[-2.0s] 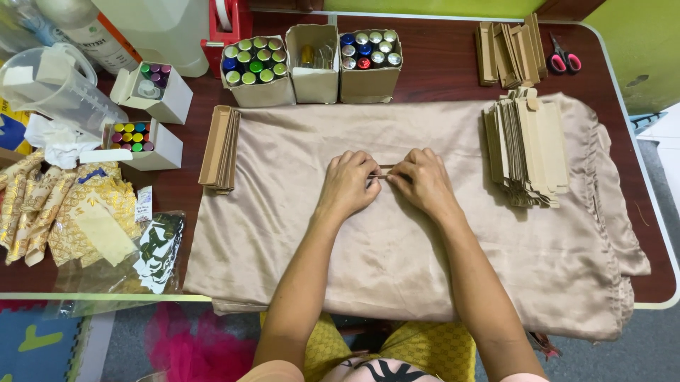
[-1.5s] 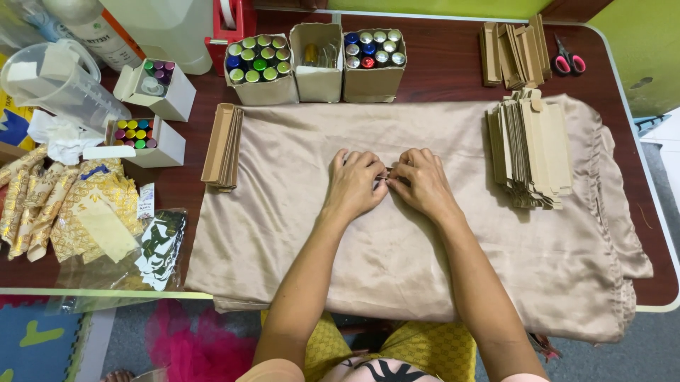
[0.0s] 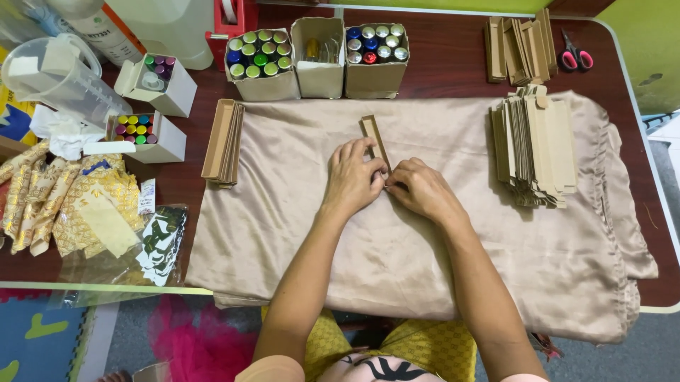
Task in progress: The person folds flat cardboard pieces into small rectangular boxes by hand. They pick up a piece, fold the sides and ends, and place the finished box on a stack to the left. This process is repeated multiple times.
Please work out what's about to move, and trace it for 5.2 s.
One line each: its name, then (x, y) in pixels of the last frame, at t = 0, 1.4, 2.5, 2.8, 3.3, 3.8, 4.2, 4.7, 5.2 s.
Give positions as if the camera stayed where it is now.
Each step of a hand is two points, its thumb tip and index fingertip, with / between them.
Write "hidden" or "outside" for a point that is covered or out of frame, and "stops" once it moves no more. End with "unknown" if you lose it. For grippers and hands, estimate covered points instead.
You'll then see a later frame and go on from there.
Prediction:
narrow brown cardboard box: (376, 149) (387, 168) (374, 167) (375, 148) (399, 147) (402, 161) (380, 155) (221, 115) (223, 132)
left hand: (379, 176)/(381, 174) (373, 175)/(374, 171) (375, 177)/(375, 178) (376, 175)/(381, 168) (387, 183)/(383, 170) (378, 180)/(378, 178) (355, 173)/(357, 174) (219, 158)/(216, 151) (217, 163)/(210, 155)
right hand: (391, 192)/(393, 188) (400, 178)/(402, 173) (393, 196)/(396, 189) (389, 193)/(393, 188) (391, 191)/(390, 172) (413, 168)/(414, 160) (408, 160)/(414, 141) (403, 163)/(407, 149) (403, 163)/(408, 152)

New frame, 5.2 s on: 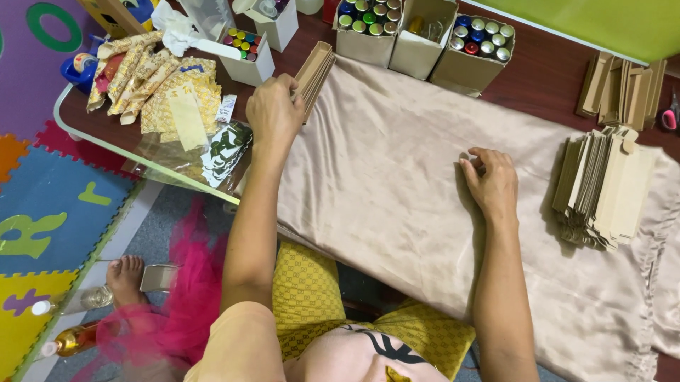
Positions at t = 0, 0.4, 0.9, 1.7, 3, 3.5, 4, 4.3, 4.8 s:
foldable cardboard box blank: (628, 192) (628, 192) (628, 192) (629, 168) (456, 142) (460, 142) (453, 140) stops
left hand: (296, 100)/(293, 91) (292, 76)/(291, 78) (451, 165)/(462, 151) (474, 173)/(487, 164) (440, 164)/(436, 134) (436, 158)/(442, 147) (431, 153)/(425, 147) (425, 146)/(420, 139) (419, 139)/(429, 112)
right hand: (462, 162)/(471, 153) (467, 161)/(472, 153) (550, 156)/(563, 149) (598, 172)/(606, 173) (448, 169)/(457, 164) (452, 169)/(449, 154) (461, 162)/(464, 158) (466, 160)/(470, 148) (466, 160)/(488, 126)

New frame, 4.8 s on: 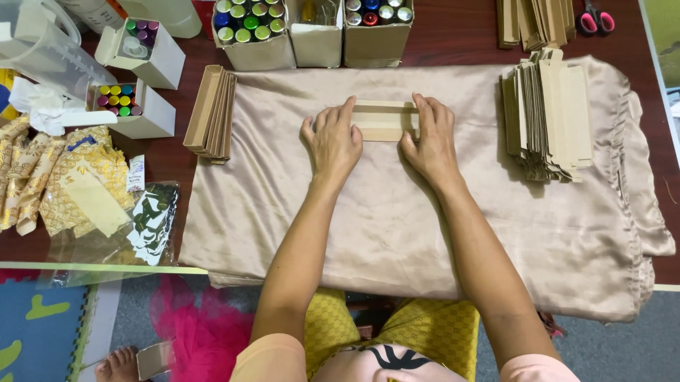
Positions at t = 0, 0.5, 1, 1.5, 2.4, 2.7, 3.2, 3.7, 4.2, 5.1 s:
foldable cardboard box blank: (384, 120) (392, 120) (387, 124) (393, 123) (388, 128) (388, 129) (390, 128) (388, 130) (389, 133) (387, 150)
left hand: (354, 131)/(353, 100) (363, 134)/(372, 109) (362, 139)/(369, 104) (387, 147)/(386, 122) (378, 145)/(365, 113) (379, 141)/(372, 136) (377, 144)/(377, 137) (376, 143)/(377, 141) (376, 142)/(377, 137) (393, 160)/(388, 140)
right hand: (408, 135)/(416, 95) (389, 142)/(390, 137) (406, 134)/(415, 102) (391, 141)/(390, 122) (396, 140)/(396, 129) (400, 135)/(402, 132) (401, 138)/(403, 135) (400, 130)/(402, 121) (400, 133)/(405, 128) (395, 137)/(403, 128)

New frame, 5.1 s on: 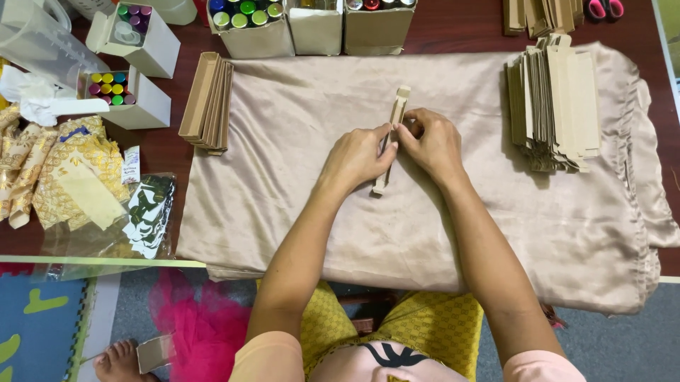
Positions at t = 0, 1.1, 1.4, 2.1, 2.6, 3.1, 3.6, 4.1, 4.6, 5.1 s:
foldable cardboard box blank: (390, 141) (388, 149) (388, 149) (387, 153) (387, 158) (388, 160) (390, 166) (394, 170) stops
left hand: (395, 151)/(391, 131) (386, 145)/(382, 124) (382, 134)/(385, 123) (386, 137)/(384, 110) (382, 139)/(384, 116) (382, 141)/(382, 114) (388, 145)/(387, 118) (392, 149)/(391, 122) (392, 151)/(390, 124) (380, 142)/(390, 126)
right hand: (397, 127)/(405, 118) (395, 134)/(393, 126) (395, 130)/(396, 120) (391, 132)/(393, 113) (398, 123)/(393, 118) (400, 129)/(395, 113) (393, 126)/(390, 119) (393, 129)/(394, 125) (394, 129)/(393, 125) (395, 128)/(394, 113)

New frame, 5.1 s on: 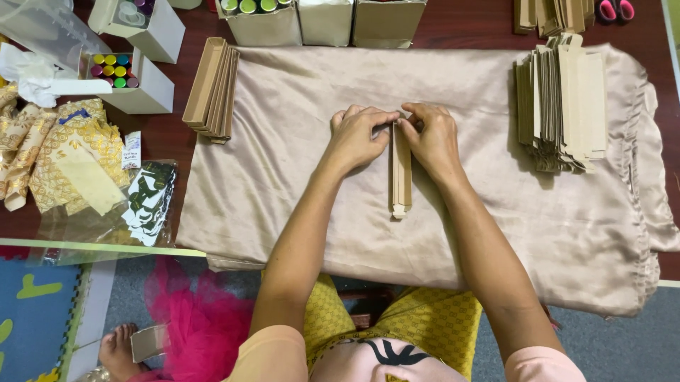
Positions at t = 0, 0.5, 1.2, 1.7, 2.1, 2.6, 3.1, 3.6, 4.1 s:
foldable cardboard box blank: (401, 168) (410, 151) (406, 125) (399, 123) (402, 136) (400, 152) (400, 159) stops
left hand: (387, 136)/(398, 120) (385, 135)/(392, 103) (378, 139)/(379, 119) (394, 142)/(393, 113) (405, 142)/(406, 122) (398, 146)/(394, 110) (397, 152)/(397, 118) (397, 153)/(388, 107) (398, 154)/(396, 119)
right hand: (402, 123)/(402, 107) (391, 142)/(395, 108) (412, 133)/(413, 131) (428, 111)/(431, 104) (411, 121)/(419, 105) (405, 133)/(408, 112) (408, 125)/(403, 120) stops

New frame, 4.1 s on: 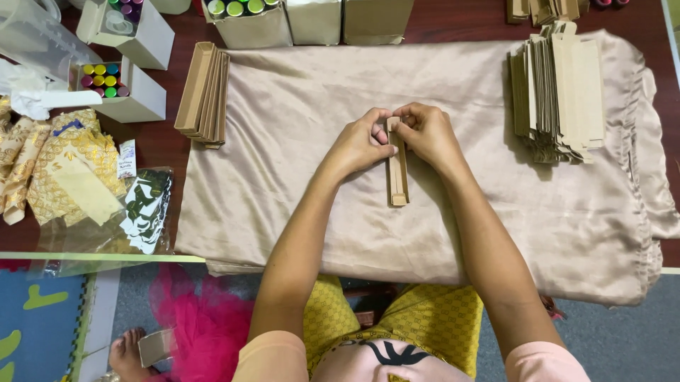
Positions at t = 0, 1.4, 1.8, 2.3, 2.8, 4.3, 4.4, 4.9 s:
foldable cardboard box blank: (396, 161) (399, 161) (400, 163) (392, 138) (409, 123) (403, 120) stops
left hand: (393, 153)/(390, 117) (394, 153)/(388, 115) (379, 137)/(392, 116) (375, 139)/(389, 106) (371, 128)/(375, 129) (370, 132)/(371, 128) (373, 133)/(373, 128) (385, 134)/(387, 130)
right hand: (399, 125)/(396, 116) (407, 120)/(402, 108) (391, 130)/(397, 106) (386, 145)/(390, 108) (454, 103)/(453, 96) (436, 131)/(435, 124) (435, 132)/(434, 125) (421, 135)/(423, 117)

